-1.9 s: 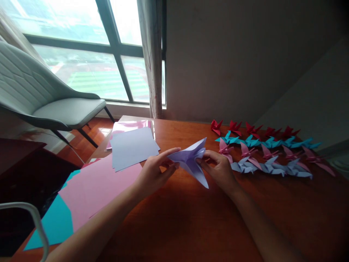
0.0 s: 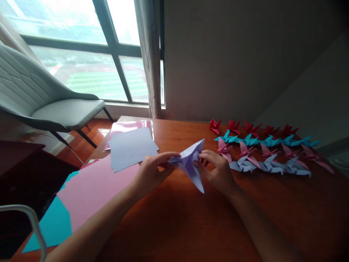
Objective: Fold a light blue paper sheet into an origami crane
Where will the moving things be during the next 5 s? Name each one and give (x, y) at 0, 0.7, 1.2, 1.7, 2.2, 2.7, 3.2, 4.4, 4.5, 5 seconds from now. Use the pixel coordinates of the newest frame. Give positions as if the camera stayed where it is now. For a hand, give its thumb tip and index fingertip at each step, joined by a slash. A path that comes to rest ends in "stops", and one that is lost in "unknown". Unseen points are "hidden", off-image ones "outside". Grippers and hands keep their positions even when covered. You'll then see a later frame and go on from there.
light blue folded origami paper: (189, 160) (187, 163) (187, 164) (187, 165) (186, 165) (185, 170) (184, 168) (186, 163) (186, 161) (183, 157)
left hand: (176, 166)/(180, 158) (181, 173)/(184, 156) (179, 171)/(184, 157) (178, 169)/(185, 159) (180, 167)/(183, 160) (180, 169)/(180, 158) (183, 169)/(182, 170) (183, 171)/(188, 170) (183, 169)/(188, 169) (181, 166)/(186, 164)
right hand: (196, 162)/(196, 162) (193, 164)/(192, 164) (192, 165)/(191, 164) (191, 168)/(188, 162) (191, 169)/(191, 159) (189, 172)/(187, 158) (188, 172)/(187, 163) (193, 163)/(191, 157) (193, 162)/(191, 156) (190, 167)/(190, 164)

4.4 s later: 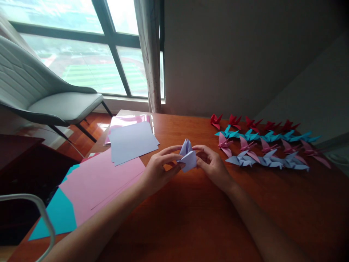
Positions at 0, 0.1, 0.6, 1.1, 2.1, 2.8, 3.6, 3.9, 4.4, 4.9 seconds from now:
light blue folded origami paper: (187, 156) (187, 155) (184, 151) (184, 152) (183, 154) (188, 158) (191, 157) (190, 156) (186, 164) (186, 166)
left hand: (184, 165)/(188, 164) (183, 163)/(188, 162) (182, 159)/(186, 158) (182, 158)/(188, 157) (181, 163)/(186, 161) (182, 164)/(184, 158) (185, 167)/(187, 163) (182, 164)/(185, 165) (185, 170)/(182, 176) (187, 170)/(184, 175)
right hand: (193, 157)/(191, 151) (194, 156)/(192, 150) (191, 161)/(191, 158) (190, 161)/(187, 160) (190, 161)/(192, 155) (188, 166)/(187, 157) (188, 167)/(186, 161) (189, 163)/(189, 152) (188, 168)/(187, 169) (189, 167)/(186, 166)

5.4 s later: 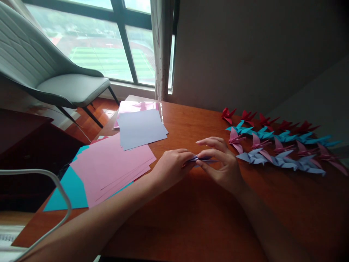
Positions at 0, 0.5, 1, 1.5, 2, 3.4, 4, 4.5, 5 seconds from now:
light blue folded origami paper: (196, 159) (196, 159) (196, 160) (197, 158) (197, 158) (199, 159) (200, 158) (199, 144) (196, 140)
left hand: (196, 163)/(194, 165) (195, 162)/(195, 165) (196, 163)/(195, 164) (197, 163)/(193, 166) (197, 162)/(195, 164) (195, 162)/(197, 162) (194, 160)/(196, 162) (195, 148)/(194, 148) (193, 147)/(188, 146)
right hand: (200, 160)/(199, 159) (199, 160)/(198, 161) (200, 161)/(199, 160) (200, 159)/(200, 160) (200, 160)/(199, 160) (201, 161)/(199, 158) (207, 152)/(202, 149) (209, 148)/(209, 137) (200, 158)/(203, 151)

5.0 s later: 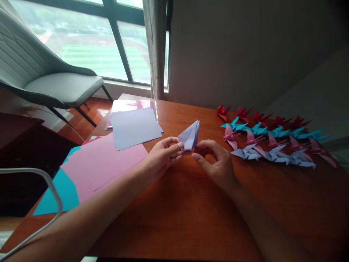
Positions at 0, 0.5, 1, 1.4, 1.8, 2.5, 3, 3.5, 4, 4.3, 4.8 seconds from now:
left hand: (187, 145)/(182, 144) (190, 148)/(183, 148) (188, 151)/(181, 150) (189, 151)/(180, 148) (192, 152)/(181, 124) (192, 154)/(190, 141) (191, 154)/(188, 145) (188, 150)/(188, 147) (189, 153)/(188, 146) (189, 152)/(188, 147) (190, 154)/(191, 149)
right hand: (194, 155)/(196, 149) (205, 145)/(204, 145) (195, 150)/(192, 144) (201, 146)/(198, 144) (199, 149)/(195, 148) (198, 153)/(194, 152) (199, 150)/(197, 152) (197, 149)/(198, 149) (197, 150)/(196, 150) (195, 152)/(194, 148) (195, 152)/(189, 151)

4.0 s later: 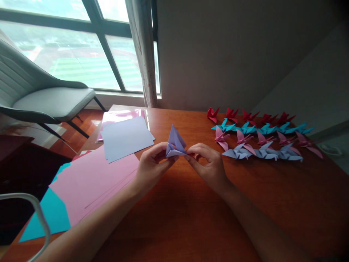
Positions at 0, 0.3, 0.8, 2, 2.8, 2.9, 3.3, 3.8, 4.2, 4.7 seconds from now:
light blue folded origami paper: (176, 144) (176, 144) (179, 148) (177, 161) (173, 150) (172, 150) (174, 148) (180, 147) stops
left hand: (180, 159)/(178, 153) (179, 159)/(177, 154) (180, 161)/(181, 156) (175, 163)/(180, 160) (173, 157)/(171, 152) (172, 156)/(171, 152) (166, 144)/(171, 146) (180, 154)/(183, 146) (175, 150)/(183, 144) (180, 154)/(186, 148)
right hand: (187, 157)/(185, 156) (185, 158)/(184, 155) (185, 159)/(179, 158) (188, 162)/(181, 155) (187, 156)/(183, 146) (187, 156)/(183, 145) (189, 156)/(186, 154) stops

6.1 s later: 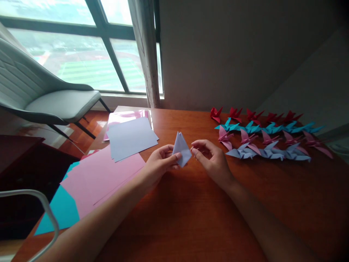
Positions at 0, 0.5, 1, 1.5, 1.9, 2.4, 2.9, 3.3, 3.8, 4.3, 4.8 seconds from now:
light blue folded origami paper: (181, 151) (182, 149) (182, 151) (182, 155) (181, 157) (183, 155) (183, 157) (184, 159) (185, 158) stops
left hand: (185, 155)/(183, 152) (184, 153)/(184, 152) (187, 160)/(184, 156) (187, 165)/(189, 163) (183, 164)/(188, 159) (187, 166)/(189, 163) (177, 162)/(184, 152) (172, 165)/(182, 154) (172, 162)/(179, 157) (173, 163)/(179, 159) (172, 164)/(179, 160)
right hand: (192, 151)/(192, 147) (189, 155)/(188, 148) (193, 150)/(192, 150) (186, 162)/(184, 163) (190, 157)/(189, 157) (190, 157)/(190, 157) (200, 146)/(199, 149) (190, 155)/(191, 156) (191, 154)/(189, 153) (192, 154)/(193, 152) (195, 154)/(193, 152)

